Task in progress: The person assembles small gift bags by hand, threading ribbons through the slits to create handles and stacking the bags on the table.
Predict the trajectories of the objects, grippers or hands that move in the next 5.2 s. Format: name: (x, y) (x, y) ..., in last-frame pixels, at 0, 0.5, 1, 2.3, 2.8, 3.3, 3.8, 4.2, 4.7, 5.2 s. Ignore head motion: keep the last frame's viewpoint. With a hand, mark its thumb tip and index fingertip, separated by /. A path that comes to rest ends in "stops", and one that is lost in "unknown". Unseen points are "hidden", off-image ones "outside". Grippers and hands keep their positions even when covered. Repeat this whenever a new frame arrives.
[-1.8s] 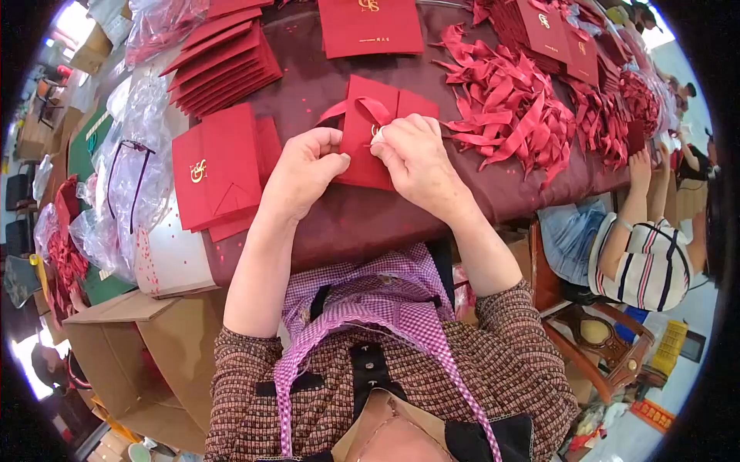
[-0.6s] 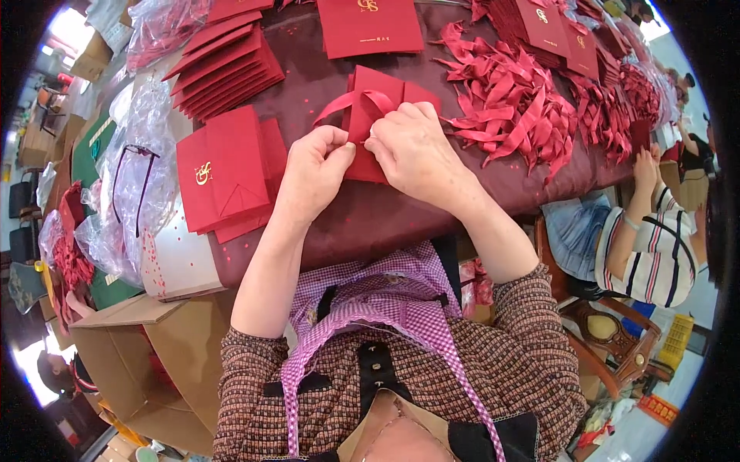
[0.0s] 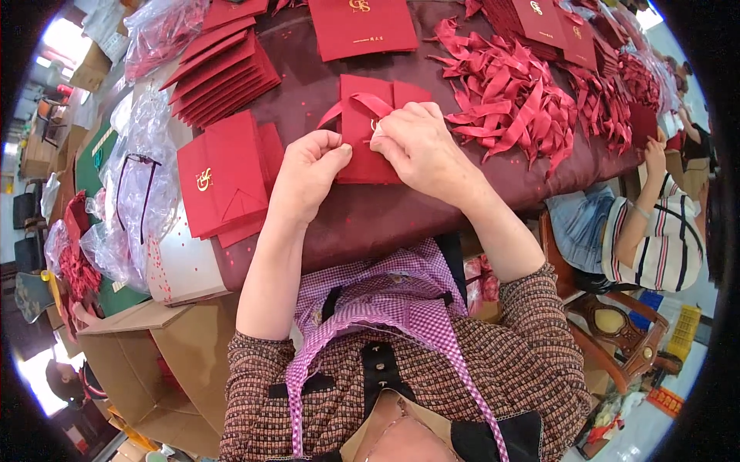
red paper gift bag with gold logo: (377, 127) (384, 132) (383, 124) (386, 125) (398, 136) (407, 197) (423, 190) (386, 207) (379, 169) (388, 152)
red satin ribbon: (365, 100) (373, 103) (370, 100) (364, 105) (375, 115) (376, 153) (360, 124) (322, 141) (343, 141) (309, 110)
left hand: (348, 147)/(353, 147) (352, 150)/(355, 147) (359, 148)/(364, 147) (363, 154)/(374, 146) (374, 166)/(375, 161) (343, 131)/(351, 142) (294, 115)/(307, 129) (358, 154)/(363, 128) (330, 134)/(337, 133) (331, 132)/(333, 124)
right hand: (380, 143)/(387, 140) (387, 150)/(394, 147) (378, 151)/(388, 146) (383, 151)/(394, 148) (398, 173)/(410, 160) (411, 165)/(411, 160) (434, 147)/(437, 144) (383, 141)/(378, 143) (454, 106)/(447, 95) (468, 92)/(464, 85)

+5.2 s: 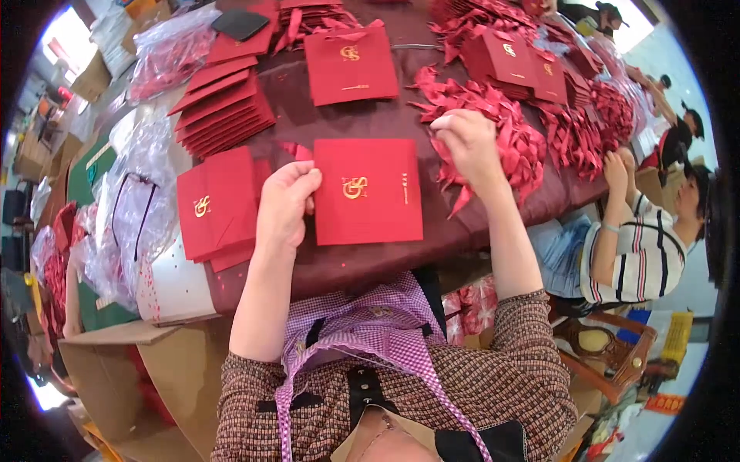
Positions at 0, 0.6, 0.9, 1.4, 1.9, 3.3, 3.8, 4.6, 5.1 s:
red paper gift bag with gold logo: (368, 191) (353, 195) (350, 199) (350, 200) (351, 205) (372, 221) (376, 221) (390, 199) (373, 174)
red satin ribbon: (298, 151) (293, 150) (296, 152) (299, 152) (301, 153) (317, 160) (335, 219) (359, 131) (337, 129)
red satin ribbon: (460, 194) (445, 201) (446, 205) (445, 208) hidden (378, 222) (355, 173) (384, 184) (363, 178)
left hand: (317, 171)/(319, 165) (319, 174)/(319, 156) (318, 174)/(319, 160) (322, 176)/(323, 162) (321, 176)/(321, 164) (336, 180)/(340, 181) (306, 164)/(316, 164) (344, 186)/(337, 181) (326, 180)/(325, 182)
right hand: (440, 135)/(437, 128) (349, 172)/(348, 164) (345, 168)/(348, 166) (341, 172)/(349, 165) (345, 171)/(353, 167) (355, 173)/(348, 170) (382, 168)/(383, 166) (384, 145)/(376, 138) (392, 249)/(383, 241)

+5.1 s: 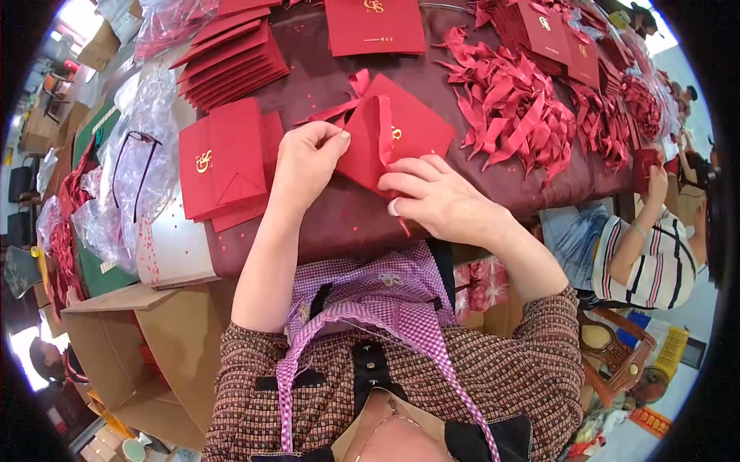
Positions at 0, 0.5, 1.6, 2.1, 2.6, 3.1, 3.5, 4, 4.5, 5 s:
red paper gift bag with gold logo: (395, 134) (392, 139) (395, 118) (396, 115) (396, 115) (392, 124) (392, 123) (393, 118) (401, 115) (417, 116)
red satin ribbon: (358, 83) (353, 87) (346, 85) (339, 84) (339, 84) (338, 89) (338, 89) (339, 88) (346, 86) (358, 77)
red satin ribbon: (385, 136) (389, 118) (370, 112) (368, 109) (367, 110) (372, 112) (367, 111) (365, 111) (371, 110) (378, 106)
left hand: (344, 137)/(342, 138) (346, 140)/(351, 133) (352, 151)/(358, 136) (358, 152)/(361, 137) (354, 154)/(359, 139) (351, 151)/(358, 139) (353, 152)/(360, 138) (356, 155)/(360, 138) (359, 158)/(365, 142) (364, 149)/(364, 151)
right hand: (411, 216)/(402, 207) (426, 167)/(420, 159) (372, 153)/(382, 149) (375, 143)/(385, 145) (371, 148)/(382, 147) (391, 133)/(398, 133) (384, 140)/(392, 139) (373, 148)/(383, 149) (370, 150)/(380, 149) (383, 158)/(395, 158)

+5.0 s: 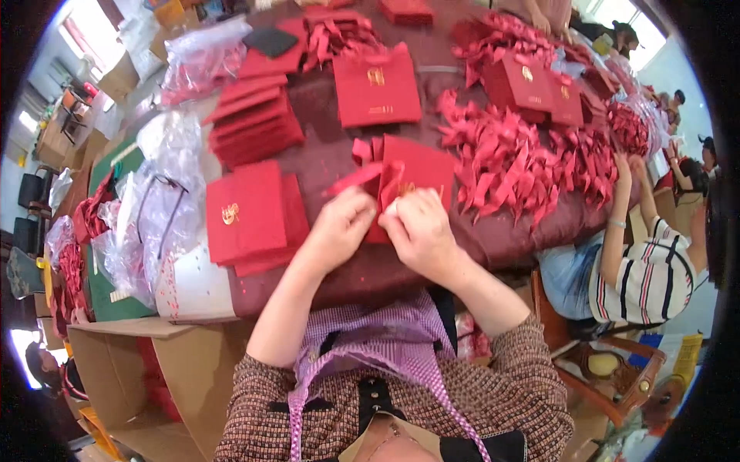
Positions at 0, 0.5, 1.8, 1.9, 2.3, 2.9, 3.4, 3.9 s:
red paper gift bag with gold logo: (414, 182) (417, 235) (398, 235) (397, 238) (391, 241) (390, 240) (381, 210) (461, 69)
red satin ribbon: (364, 150) (393, 158) (350, 171) (360, 175) (354, 177) (344, 177) hidden hidden
red satin ribbon: (382, 176) (376, 185) (393, 197) (399, 205) (393, 205) (395, 184) (370, 162) (412, 58)
left hand: (370, 212)/(370, 214) (386, 223)/(384, 220) (364, 227)/(371, 215) (364, 229)/(371, 217) (354, 230)/(363, 219) (351, 228)/(363, 215) (341, 199)/(354, 192) (350, 98)/(357, 111)
right hand: (385, 220)/(396, 220) (402, 218)/(391, 193) (392, 181)/(389, 173) (391, 161)/(386, 150) (383, 175)/(372, 164) (418, 152)/(409, 142) (423, 210)/(415, 166) (499, 123)/(489, 91)

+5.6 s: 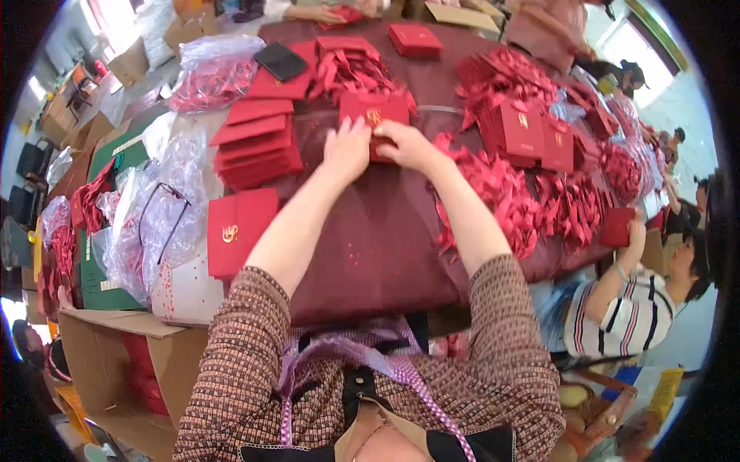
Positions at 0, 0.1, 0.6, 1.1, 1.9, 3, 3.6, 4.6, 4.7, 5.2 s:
red paper gift bag with gold logo: (240, 229) (240, 229) (240, 229) (245, 229) (341, 243) (353, 268) (358, 267) (358, 275) (356, 271) (348, 259)
red satin ribbon: hidden hidden hidden (439, 211) (437, 215) (428, 232) (433, 228) (354, 234) (363, 237) (351, 228)
left hand: (364, 142)/(366, 131) (360, 139)/(360, 130) (352, 127)/(351, 106) (219, 227)/(204, 227) (318, 227)/(301, 221) (329, 244)/(330, 228) (331, 243)/(337, 223) (276, 211)/(280, 208) (273, 218)/(271, 209) (312, 251)/(305, 247)
right hand: (381, 148)/(376, 132) (390, 146)/(385, 131) (451, 242)/(438, 231) (434, 239)/(432, 238) (369, 236)/(370, 231) (349, 235)/(355, 235) (358, 238)/(364, 236) (373, 229)/(374, 225) (374, 223)/(374, 219) (398, 230)/(392, 204)

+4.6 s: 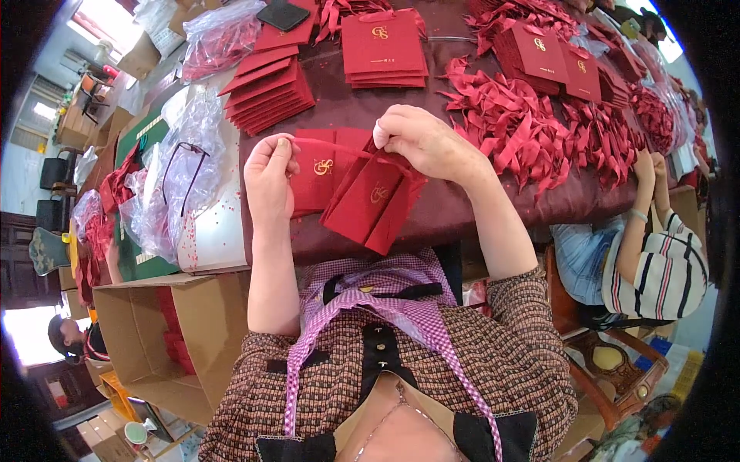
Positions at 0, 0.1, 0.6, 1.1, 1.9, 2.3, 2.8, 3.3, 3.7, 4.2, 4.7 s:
red paper gift bag with gold logo: (375, 196) (373, 193) (368, 185) (365, 171) (371, 159) (369, 159) (370, 155) (372, 150) (375, 156) (384, 215) (379, 218)
red satin ribbon: (368, 154) (377, 155) (368, 152) (398, 141) (366, 138) (364, 135) (365, 132) (364, 129) (369, 132) (380, 207) (342, 178)
left hand: (287, 140)/(291, 136) (285, 146)/(282, 138) (329, 178)/(322, 175) (325, 168)/(320, 168) (334, 181)/(340, 164) (336, 179)/(339, 165) (340, 179)/(341, 168) (344, 181)/(348, 168) (347, 184)/(354, 172) (349, 189)/(350, 190) (297, 156)/(311, 160)
right hand: (387, 146)/(387, 142) (388, 141)/(387, 136) (419, 153)/(409, 127) (453, 143)/(439, 132) (372, 190)/(370, 183) (363, 186)/(367, 180) (364, 182)/(370, 179) (363, 180)/(369, 178) (371, 187)/(377, 182) (379, 179)/(377, 174) (388, 186)/(388, 182)

